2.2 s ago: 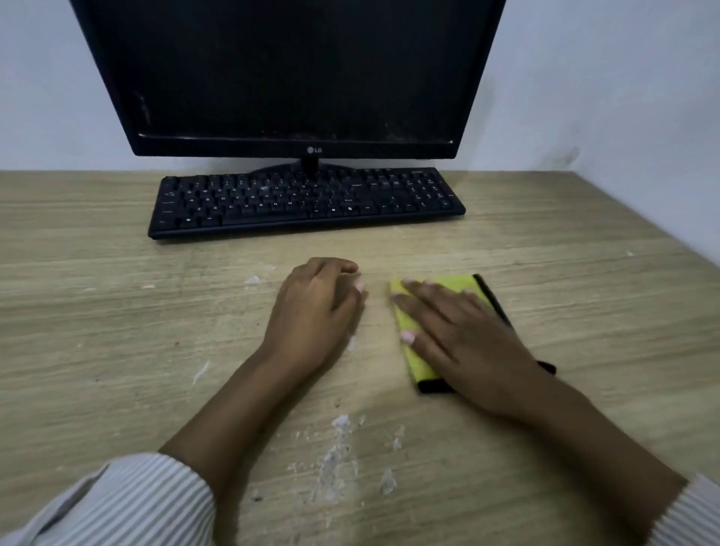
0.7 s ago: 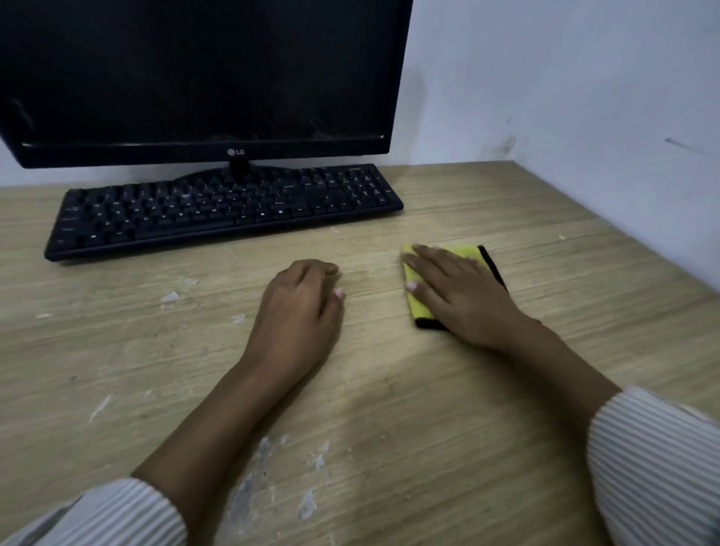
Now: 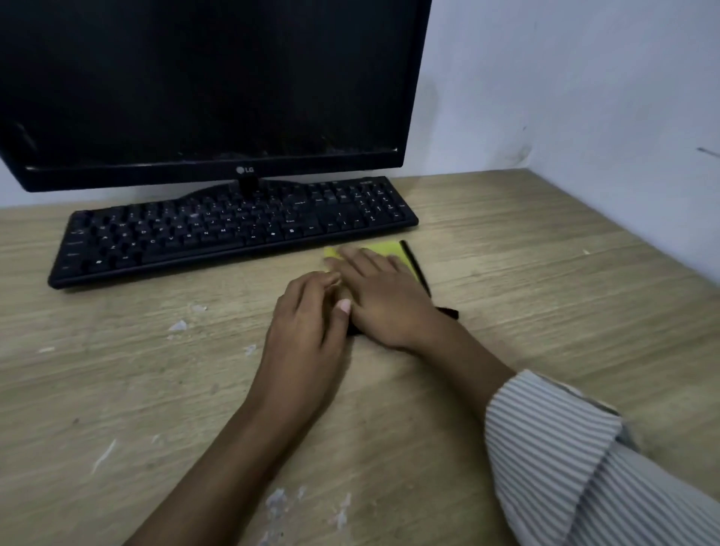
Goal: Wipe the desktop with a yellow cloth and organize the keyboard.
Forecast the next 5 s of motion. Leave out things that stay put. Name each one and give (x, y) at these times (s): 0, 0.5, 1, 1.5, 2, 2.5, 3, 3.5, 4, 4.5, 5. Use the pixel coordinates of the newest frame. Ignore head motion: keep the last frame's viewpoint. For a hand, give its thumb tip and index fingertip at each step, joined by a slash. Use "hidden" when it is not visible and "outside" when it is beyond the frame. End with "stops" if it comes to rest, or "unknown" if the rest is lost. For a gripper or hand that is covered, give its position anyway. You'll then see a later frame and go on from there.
yellow cloth with black trim: (377, 285) (383, 285) (451, 268) (475, 259) (496, 264) (498, 297) (485, 317) (471, 355) (440, 334) (405, 305) (375, 291)
left hand: (344, 299)/(341, 269) (350, 296)/(350, 271) (492, 277)/(476, 245) (513, 265)/(498, 236) (538, 278)/(521, 246) (547, 311)/(528, 270) (544, 343)/(524, 297) (529, 375)/(508, 320) (345, 329)/(353, 302) (278, 320)/(281, 290) (217, 331)/(224, 307)
right hand: (334, 295)/(326, 261) (341, 284)/(334, 256) (507, 267)/(494, 257) (541, 261)/(522, 254) (553, 259)/(534, 247) (550, 268)/(531, 254) (555, 293)/(534, 280) (518, 304)/(499, 298) (384, 337)/(389, 289) (358, 309)/(367, 269) (316, 301)/(327, 262)

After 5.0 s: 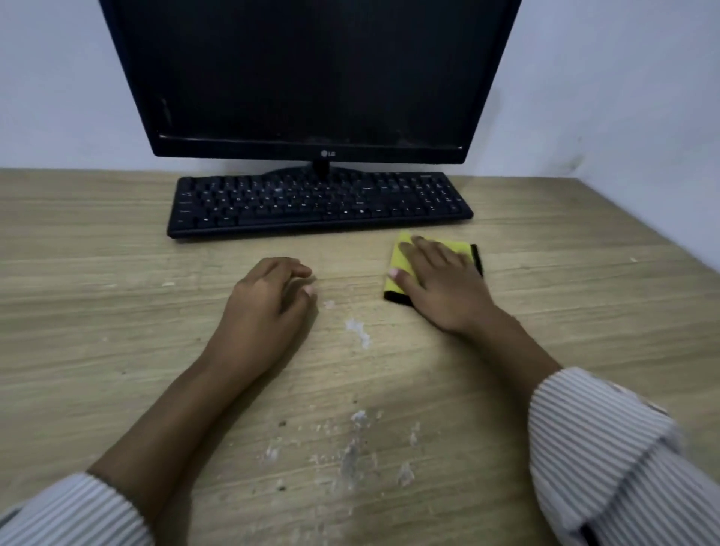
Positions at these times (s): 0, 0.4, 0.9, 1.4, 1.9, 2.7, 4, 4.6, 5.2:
yellow cloth with black trim: (435, 270) (418, 278) (356, 281) (293, 290) (219, 296) (73, 393) (273, 306) (235, 302) (370, 279)
left hand: (307, 284)/(310, 267) (257, 296)/(261, 278) (182, 304)/(187, 280) (128, 318)/(132, 291) (73, 307)/(84, 293) (32, 288)/(45, 282) (138, 327)/(154, 310) (278, 290)/(256, 253) (395, 272)/(374, 237)
right hand: (384, 272)/(392, 242) (363, 278)/(372, 247) (308, 284)/(323, 248) (230, 300)/(241, 257) (157, 312)/(173, 264) outside (212, 326)/(223, 277) (353, 286)/(357, 268) (444, 261)/(438, 250)

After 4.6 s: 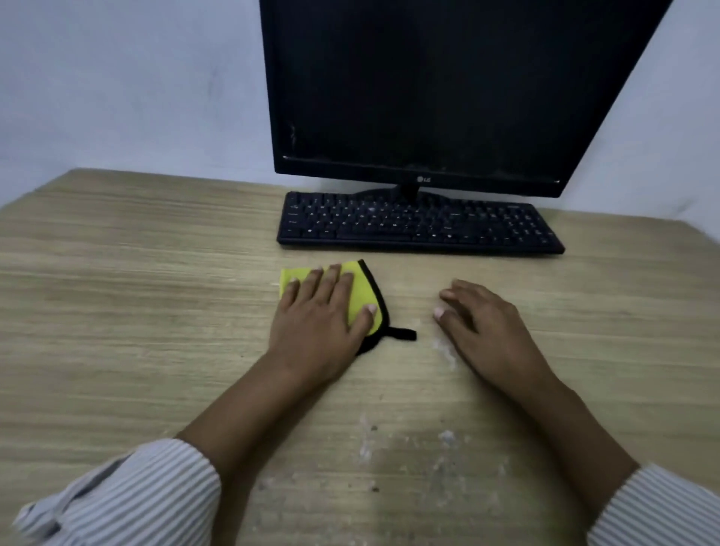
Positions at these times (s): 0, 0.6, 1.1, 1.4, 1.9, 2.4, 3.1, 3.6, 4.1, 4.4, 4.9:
yellow cloth with black trim: (332, 307) (457, 302) (403, 305) (477, 339) (329, 318) (434, 372) (520, 382) (636, 334) (507, 306) (631, 313) (577, 360)
left hand: (374, 302)/(353, 265) (483, 300)/(462, 263) (441, 301)/(419, 265) (518, 339)/(490, 295) (373, 317)/(342, 279) (474, 371)/(443, 316) (492, 328)/(491, 289) (484, 309)/(475, 290) (489, 299)/(475, 269) (505, 310)/(489, 279) (499, 310)/(491, 287)
right hand: (442, 307)/(444, 290) (535, 295)/(528, 283) (496, 296)/(487, 283) (524, 295)/(510, 286) (493, 308)/(482, 299) (532, 325)/(515, 315) (534, 330)/(525, 305) (574, 318)/(581, 294) (465, 307)/(460, 271) (566, 305)/(570, 281) (524, 364)/(511, 316)

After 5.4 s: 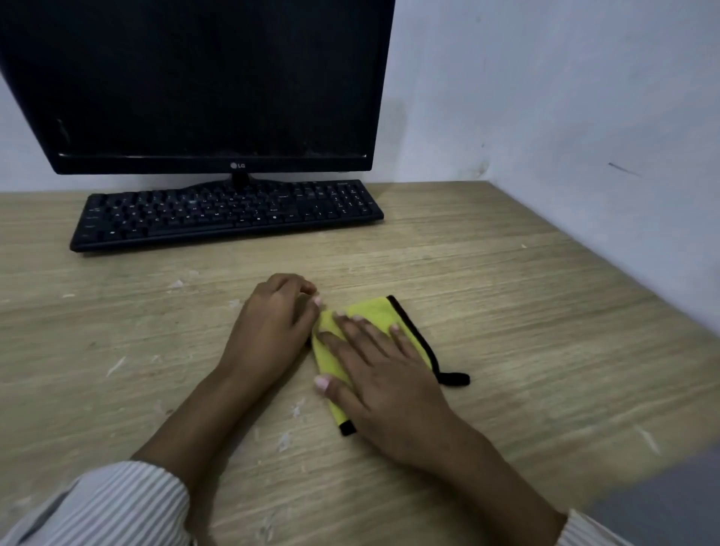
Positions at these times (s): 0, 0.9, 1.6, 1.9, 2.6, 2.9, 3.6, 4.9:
yellow cloth with black trim: (371, 358) (395, 318) (430, 235) (426, 224) (418, 209) stops
black keyboard: (236, 213) (236, 213) (236, 213) (236, 213) (236, 213) (236, 213) (240, 208) (253, 265)
left hand: (316, 296)/(313, 288) (373, 276)/(356, 262) (418, 221)/(414, 207) (432, 225)/(430, 223) (421, 208)/(422, 200) (332, 204)/(341, 200) (104, 209)/(84, 206) (86, 266)/(70, 257)
right hand: (320, 374)/(315, 323) (429, 323)/(445, 292) (453, 220)/(460, 202) (436, 224)/(432, 222) (426, 208)/(425, 202) (384, 222)/(381, 215) (353, 193)/(366, 193) (393, 253)/(398, 247)

